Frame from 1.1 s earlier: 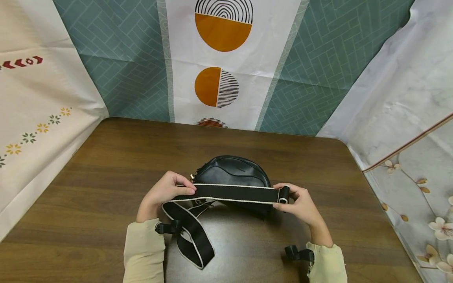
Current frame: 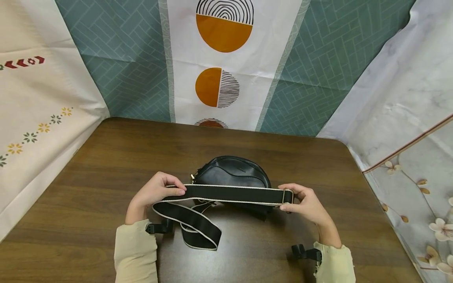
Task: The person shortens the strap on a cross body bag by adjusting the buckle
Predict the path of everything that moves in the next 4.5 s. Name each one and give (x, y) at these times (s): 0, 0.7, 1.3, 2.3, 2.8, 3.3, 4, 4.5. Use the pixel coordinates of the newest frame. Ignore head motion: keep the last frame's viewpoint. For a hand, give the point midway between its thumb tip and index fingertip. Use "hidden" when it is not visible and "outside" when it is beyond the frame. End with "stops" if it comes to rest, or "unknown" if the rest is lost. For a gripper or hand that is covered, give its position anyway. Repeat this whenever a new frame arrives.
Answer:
left hand: (182, 193) (199, 187) (233, 195) (224, 211) (216, 206) (214, 186) (182, 200) (174, 191)
right hand: (279, 198) (271, 204) (267, 205) (289, 208) (301, 205) (311, 205) (320, 207) (325, 211)

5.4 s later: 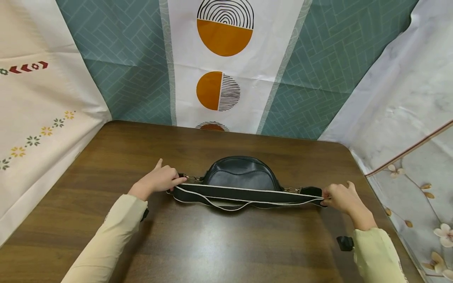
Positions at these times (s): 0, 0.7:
left hand: (176, 186) (174, 205)
right hand: (322, 205) (318, 216)

